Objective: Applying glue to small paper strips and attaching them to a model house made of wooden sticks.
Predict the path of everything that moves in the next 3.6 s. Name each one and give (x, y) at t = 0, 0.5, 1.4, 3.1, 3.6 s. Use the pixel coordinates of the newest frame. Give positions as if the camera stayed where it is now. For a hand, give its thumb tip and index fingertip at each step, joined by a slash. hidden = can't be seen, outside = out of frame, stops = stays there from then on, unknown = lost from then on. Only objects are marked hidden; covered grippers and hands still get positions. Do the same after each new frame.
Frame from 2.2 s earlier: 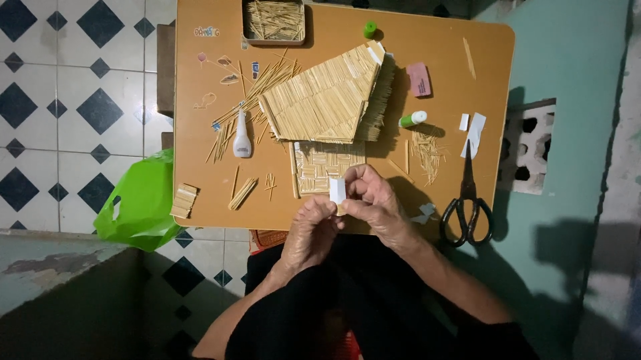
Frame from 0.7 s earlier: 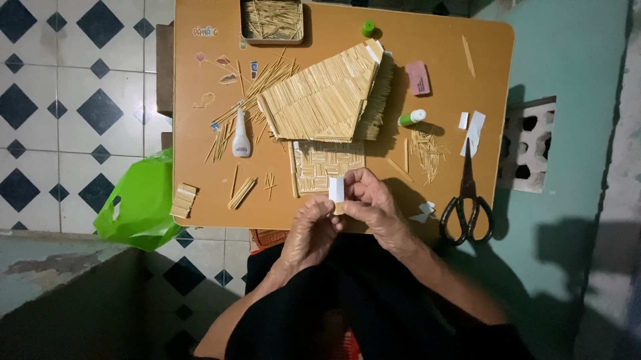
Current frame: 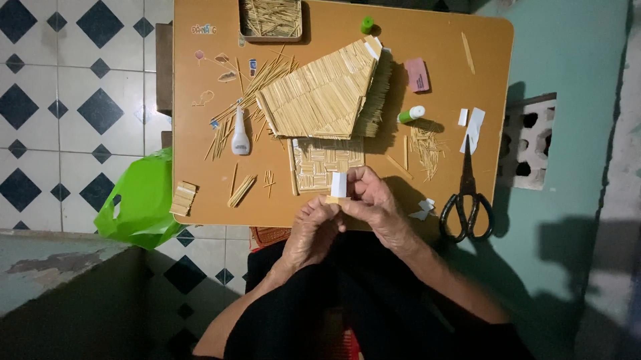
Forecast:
folded white paper strip with wooden sticks: (339, 188) (337, 189) (272, 181) (300, 193) (288, 203)
left hand: (335, 207)/(332, 210) (334, 209)/(331, 209) (271, 192)/(266, 196) (296, 203)/(291, 206) (284, 216)/(283, 223)
right hand: (343, 202)/(346, 182) (341, 200)/(345, 180) (368, 243)/(363, 236) (357, 254)/(353, 248) (343, 242)/(331, 223)

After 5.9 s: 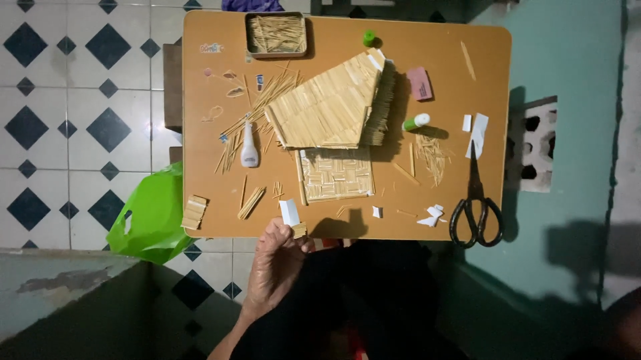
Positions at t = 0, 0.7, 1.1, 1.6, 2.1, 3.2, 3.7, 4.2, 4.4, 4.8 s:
folded white paper strip with wooden sticks: (290, 215) (304, 202) (328, 194) (329, 192) (327, 190) (328, 188) (327, 195) (307, 197) (283, 200) (250, 207)
left hand: (285, 228)/(290, 230) (302, 214)/(299, 217) (327, 206)/(324, 207) (325, 203)/(324, 206) (322, 201)/(323, 203) (321, 201)/(321, 198) (322, 206)/(320, 206) (305, 208)/(299, 209) (283, 210)/(276, 212) (250, 215)/(246, 214)

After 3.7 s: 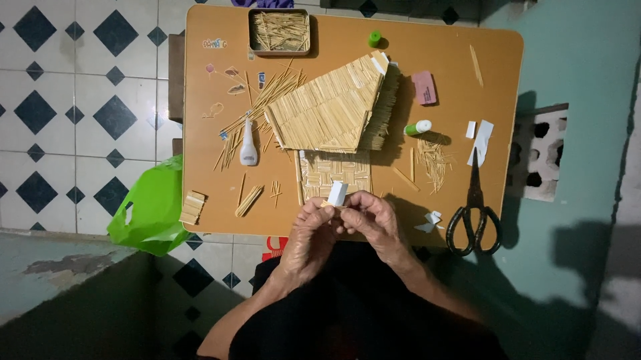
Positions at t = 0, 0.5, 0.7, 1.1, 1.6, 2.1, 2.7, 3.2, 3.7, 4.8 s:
folded white paper strip with wooden sticks: (337, 196) (316, 197) (292, 198) (258, 203) (250, 205) (258, 203) (265, 204) (272, 203) (273, 205) (285, 206)
left hand: (330, 208)/(329, 206) (313, 208)/(308, 208) (291, 208)/(284, 210) (257, 211)/(254, 209) (250, 217)/(246, 219) (258, 214)/(253, 215) (265, 216)/(263, 213) (272, 214)/(268, 214) (272, 216)/(269, 217) (281, 217)/(280, 219)
right hand: (340, 209)/(344, 212) (387, 188)/(381, 183) (413, 184)/(412, 180) (391, 191)/(389, 188) (346, 204)/(345, 208) (346, 202)/(349, 207) (346, 203)/(351, 209) (344, 202)/(344, 206) (340, 205)/(344, 209) (335, 208)/(344, 210)

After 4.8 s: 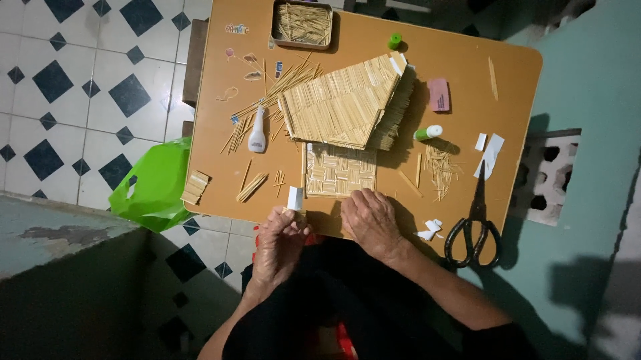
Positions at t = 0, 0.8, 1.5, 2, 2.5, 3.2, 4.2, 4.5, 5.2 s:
folded white paper strip with wooden sticks: (294, 201) (297, 202) (291, 202) (284, 200) (286, 202) (315, 200) (334, 204) (334, 202) (304, 193)
left hand: (290, 212)/(289, 213) (293, 212)/(290, 214) (289, 213)/(285, 216) (282, 213)/(279, 217) (284, 214)/(281, 218) (312, 211)/(308, 213) (329, 215)/(327, 214) (330, 213)/(329, 211) (304, 204)/(302, 201)
right hand: (343, 209)/(352, 211) (342, 215)/(348, 213) (347, 215)/(354, 212) (353, 215)/(353, 216) (343, 213)/(352, 214) (354, 211)/(354, 209) (351, 214)/(356, 194) stops

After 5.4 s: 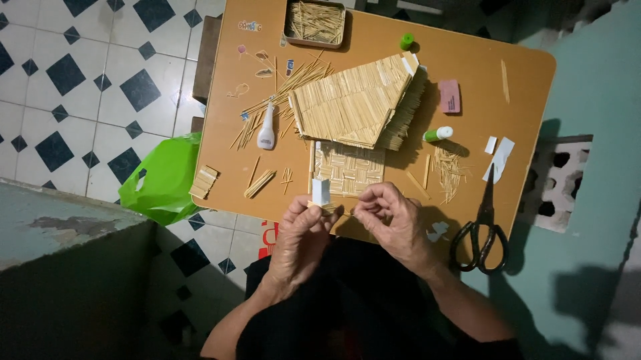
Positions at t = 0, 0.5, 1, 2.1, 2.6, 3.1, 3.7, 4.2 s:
folded white paper strip with wooden sticks: (320, 194) (326, 193) (329, 193) (345, 206) stops
left hand: (320, 207)/(317, 201) (324, 208)/(321, 202) (326, 205)/(323, 204) (344, 215)/(342, 213) (348, 216)/(345, 211) (349, 217)/(345, 212) (350, 218)/(348, 213) (344, 216)/(343, 216)
right hand: (357, 213)/(362, 199) (354, 211)/(356, 211) (359, 207)/(358, 216) (360, 205)/(360, 211) (355, 205)/(358, 210) (356, 210)/(365, 215) stops

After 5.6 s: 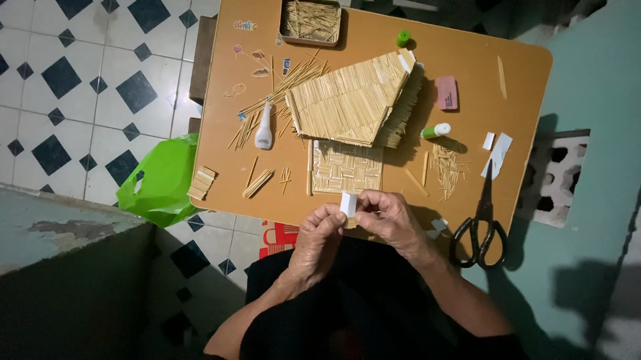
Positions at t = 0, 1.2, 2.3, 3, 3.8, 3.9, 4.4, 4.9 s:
folded white paper strip with wooden sticks: (349, 207) (350, 206) (350, 205) (352, 200) (349, 189) (349, 188) (349, 191) (348, 196)
green and white glue stick: (436, 131) (436, 131) (436, 131) (436, 131) (442, 127) (442, 126) (459, 152) (367, 202)
left hand: (347, 213)/(345, 217) (346, 213)/(346, 215) (344, 216)/(340, 219) (350, 215)/(345, 216) (350, 204)/(343, 201) (350, 203)/(343, 201) (351, 205)/(342, 200) (349, 214)/(339, 207)
right hand: (348, 217)/(355, 217) (349, 220)/(353, 215) (348, 218)/(350, 214) (351, 213)/(354, 205) (425, 137)/(448, 116) (429, 135)/(445, 119) (436, 149)/(457, 142) (360, 218)/(358, 196)

